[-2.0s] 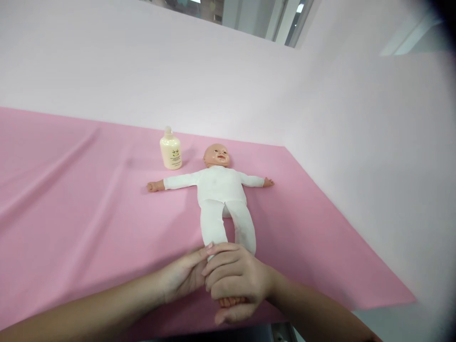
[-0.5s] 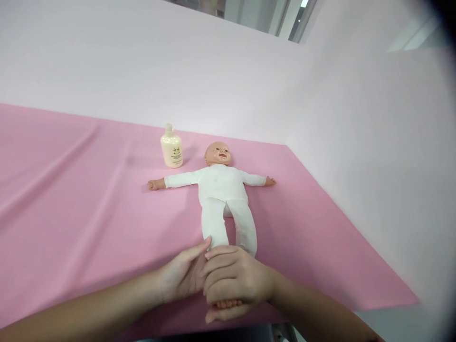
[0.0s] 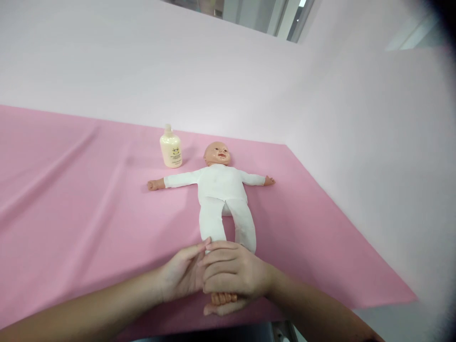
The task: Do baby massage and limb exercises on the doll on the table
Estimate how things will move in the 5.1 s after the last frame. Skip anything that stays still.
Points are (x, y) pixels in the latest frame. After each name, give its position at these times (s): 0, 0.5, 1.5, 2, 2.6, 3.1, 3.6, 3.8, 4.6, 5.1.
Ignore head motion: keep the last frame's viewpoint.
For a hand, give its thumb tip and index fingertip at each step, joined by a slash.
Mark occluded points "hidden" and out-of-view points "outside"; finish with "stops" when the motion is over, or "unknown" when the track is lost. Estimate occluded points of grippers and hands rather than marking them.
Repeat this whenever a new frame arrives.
left hand: (215, 240)/(232, 252) (214, 243)/(231, 252) (216, 243)/(226, 256) (215, 243)/(218, 253) (213, 240)/(224, 253) (215, 241)/(221, 252) (212, 242)/(224, 248) (211, 242)/(225, 251) (213, 240)/(223, 241) (211, 239)/(222, 241)
right hand: (207, 333)/(207, 293) (212, 341)/(206, 291) (209, 338)/(207, 297) (204, 328)/(202, 291) (205, 332)/(197, 288) (205, 337)/(208, 295) (204, 308)/(196, 280) (206, 304)/(204, 287) (208, 276)/(203, 274) (211, 269)/(200, 268)

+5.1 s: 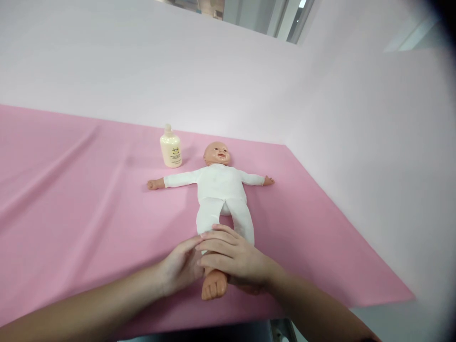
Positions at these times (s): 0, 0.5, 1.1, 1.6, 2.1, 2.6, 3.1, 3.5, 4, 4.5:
left hand: (210, 236)/(221, 238) (212, 233)/(219, 245) (213, 238)/(221, 255) (215, 242)/(224, 251) (218, 245)/(221, 260) (220, 250)/(225, 256) (218, 249)/(225, 257) (221, 246)/(231, 260) stops
right hand: (210, 266)/(200, 265) (207, 326)/(205, 288) (202, 338)/(201, 295) (201, 321)/(198, 303) (204, 320)/(214, 300) (213, 312)/(207, 305) (206, 332)/(210, 312) (208, 335)/(209, 321) outside (220, 338)/(206, 313)

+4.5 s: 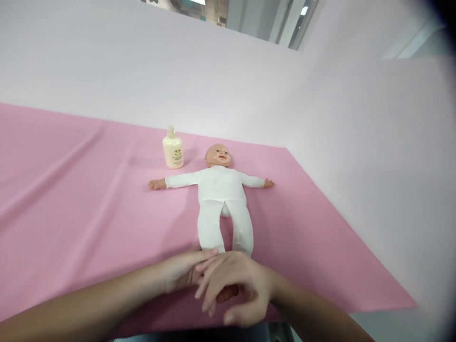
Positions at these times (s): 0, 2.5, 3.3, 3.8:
right hand: (218, 341)/(204, 316) outside/(190, 341) (241, 267)/(227, 275) (252, 198)/(247, 203)

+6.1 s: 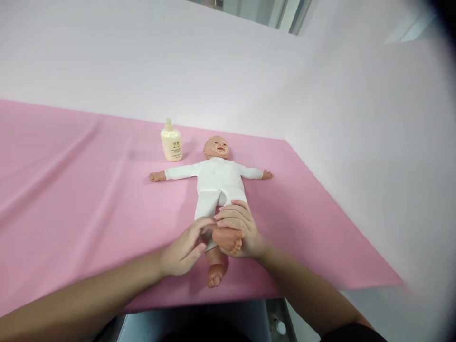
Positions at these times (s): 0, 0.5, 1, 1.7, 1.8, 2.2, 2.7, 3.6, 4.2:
left hand: (204, 246)/(216, 222) (217, 246)/(223, 247) (218, 249)/(221, 254) (220, 261)/(227, 263) (219, 261)/(226, 263) (219, 258)/(230, 257) (213, 246)/(224, 245) (215, 249)/(223, 255) (214, 250)/(229, 246)
right hand: (219, 241)/(217, 227) (213, 245)/(225, 232) (225, 247)/(227, 237) (227, 250)/(218, 242) (226, 250)/(210, 237) (224, 253)/(205, 239) (214, 242)/(222, 216) (223, 244)/(224, 248) (218, 258)/(224, 210)

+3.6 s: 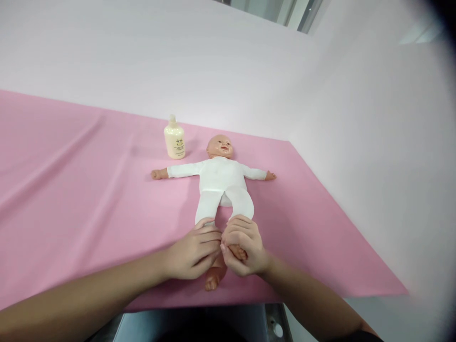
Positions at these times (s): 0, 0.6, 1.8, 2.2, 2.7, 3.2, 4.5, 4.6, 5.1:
left hand: (216, 251)/(224, 257) (215, 252)/(230, 248) (216, 254)/(225, 251) (216, 255)/(226, 255) (217, 258)/(228, 262) (218, 263)/(226, 268) (216, 255)/(224, 261) (217, 259)/(222, 265) (214, 260)/(210, 267)
right hand: (225, 247)/(226, 251) (219, 261)/(227, 212) (215, 251)/(227, 233) (224, 261)/(226, 246) (225, 259)/(222, 253) (238, 269)/(222, 258) (221, 266)/(223, 257) (221, 264)/(221, 257) (221, 264)/(219, 263)

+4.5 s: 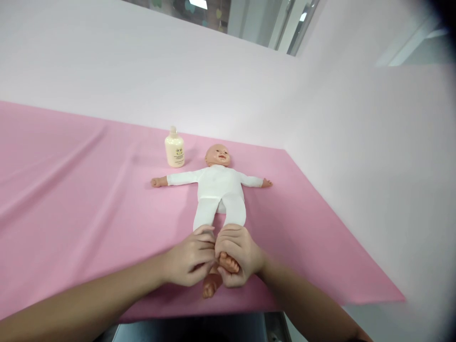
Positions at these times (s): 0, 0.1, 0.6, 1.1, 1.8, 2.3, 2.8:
left hand: (214, 261)/(221, 268) (215, 265)/(220, 271) (211, 266)/(208, 273) (211, 243)/(213, 253) (212, 234)/(217, 241) (215, 218)/(221, 206) (219, 157)/(212, 154)
right hand: (219, 271)/(220, 262) (219, 270)/(219, 263) (219, 270)/(216, 269) (216, 277)/(216, 279) (218, 274)/(209, 284) (234, 206)/(234, 193) (229, 205)/(231, 191)

